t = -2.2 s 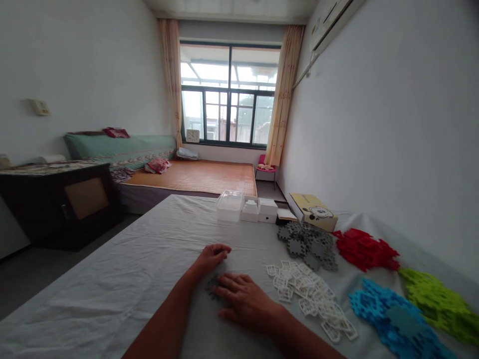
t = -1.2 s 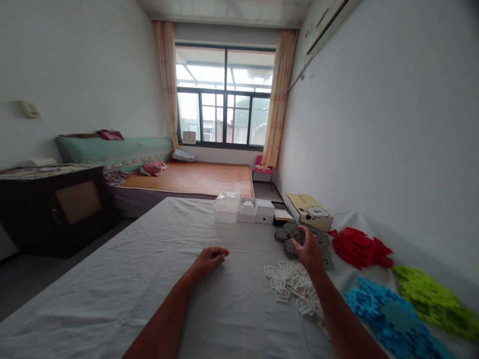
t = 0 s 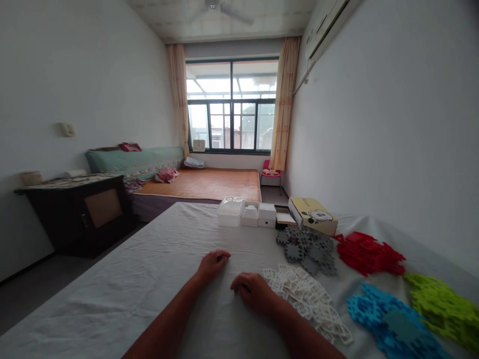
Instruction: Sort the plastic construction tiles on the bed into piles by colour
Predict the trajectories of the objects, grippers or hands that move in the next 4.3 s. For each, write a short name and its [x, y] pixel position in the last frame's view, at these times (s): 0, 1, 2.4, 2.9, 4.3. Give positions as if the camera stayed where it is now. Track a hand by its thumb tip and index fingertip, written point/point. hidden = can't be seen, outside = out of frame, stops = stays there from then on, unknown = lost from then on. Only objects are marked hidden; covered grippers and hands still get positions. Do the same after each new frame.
shallow black box: [285, 219] [285, 219] [286, 219] [287, 216] [242, 246]
left hand: [226, 258]/[230, 257] [241, 259]/[245, 257] [280, 225]/[283, 220] [282, 220]/[284, 215] [233, 259]/[237, 252]
right hand: [242, 289]/[231, 291] [258, 300]/[247, 302] [250, 295]/[244, 294] [246, 292]/[241, 290] [282, 269]/[273, 265]

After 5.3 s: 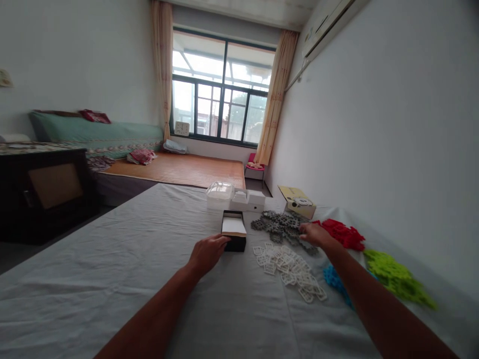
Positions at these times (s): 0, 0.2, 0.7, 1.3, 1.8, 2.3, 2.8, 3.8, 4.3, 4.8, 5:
shallow black box: [234, 231] [233, 232] [232, 237] [230, 235] [228, 234] [231, 237] [232, 239] stops
flat white box insert: [234, 226] [233, 227] [231, 230] [269, 205] [233, 310] stops
handful of white plastic tiles: [286, 262] [286, 262] [286, 262] [286, 262] [286, 262] [282, 263] [286, 258] [233, 235] [232, 238] stops
handful of white plastic tiles: hidden hidden hidden hidden hidden [261, 257] [261, 257] [261, 257] [261, 259] [273, 267] [275, 265]
left hand: [225, 243]/[231, 240] [226, 244]/[232, 241] [231, 256]/[239, 250] [225, 247]/[228, 248] [225, 248]/[229, 247] [229, 254]/[234, 251] [231, 256]/[235, 253] [230, 260]/[234, 256] stops
right hand: [300, 237]/[298, 232] [307, 245]/[306, 235] [240, 241]/[234, 238] [291, 203]/[289, 202] [268, 281]/[265, 263] [274, 266]/[274, 255] [282, 260]/[280, 255] [231, 227]/[231, 221] [256, 259]/[253, 248] [272, 269]/[271, 255] [271, 267]/[270, 259]

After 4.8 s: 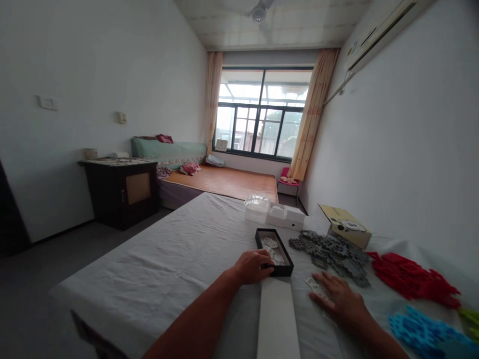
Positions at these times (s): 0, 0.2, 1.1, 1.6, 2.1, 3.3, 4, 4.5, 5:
handful of white plastic tiles: [319, 289] [321, 288] [324, 288] [269, 223] [266, 246] [272, 247] [268, 246] hidden hidden
handful of white plastic tiles: hidden hidden hidden hidden [337, 310] [328, 300] [312, 253] [269, 242] [273, 248]
right hand: [316, 293]/[314, 277] [315, 290]/[314, 281] [319, 286]/[324, 287] [269, 226]/[272, 229] [313, 249]/[308, 245] [321, 298]/[320, 298] [303, 245]/[310, 253] [275, 229]/[273, 230] [351, 327]/[344, 306]

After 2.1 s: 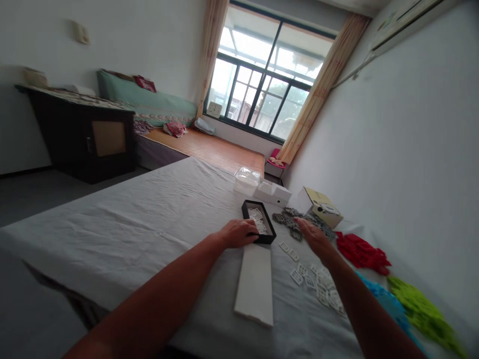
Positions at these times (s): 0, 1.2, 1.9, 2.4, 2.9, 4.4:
handful of white plastic tiles: [308, 275] [302, 267] [297, 229] [258, 214] [262, 220] [258, 219]
few white plastic tiles: hidden hidden [318, 283] [320, 284] [322, 285] [259, 221]
left hand: [258, 238]/[258, 238] [258, 238]/[259, 238] [258, 239]/[258, 238] [258, 239]/[257, 238] [258, 238]/[258, 238] [256, 224]/[254, 228]
right hand: [298, 225]/[292, 221] [295, 265]/[293, 264] [290, 221]/[293, 228] [266, 203]/[262, 204] [315, 288]/[311, 271] [258, 274]/[257, 254]

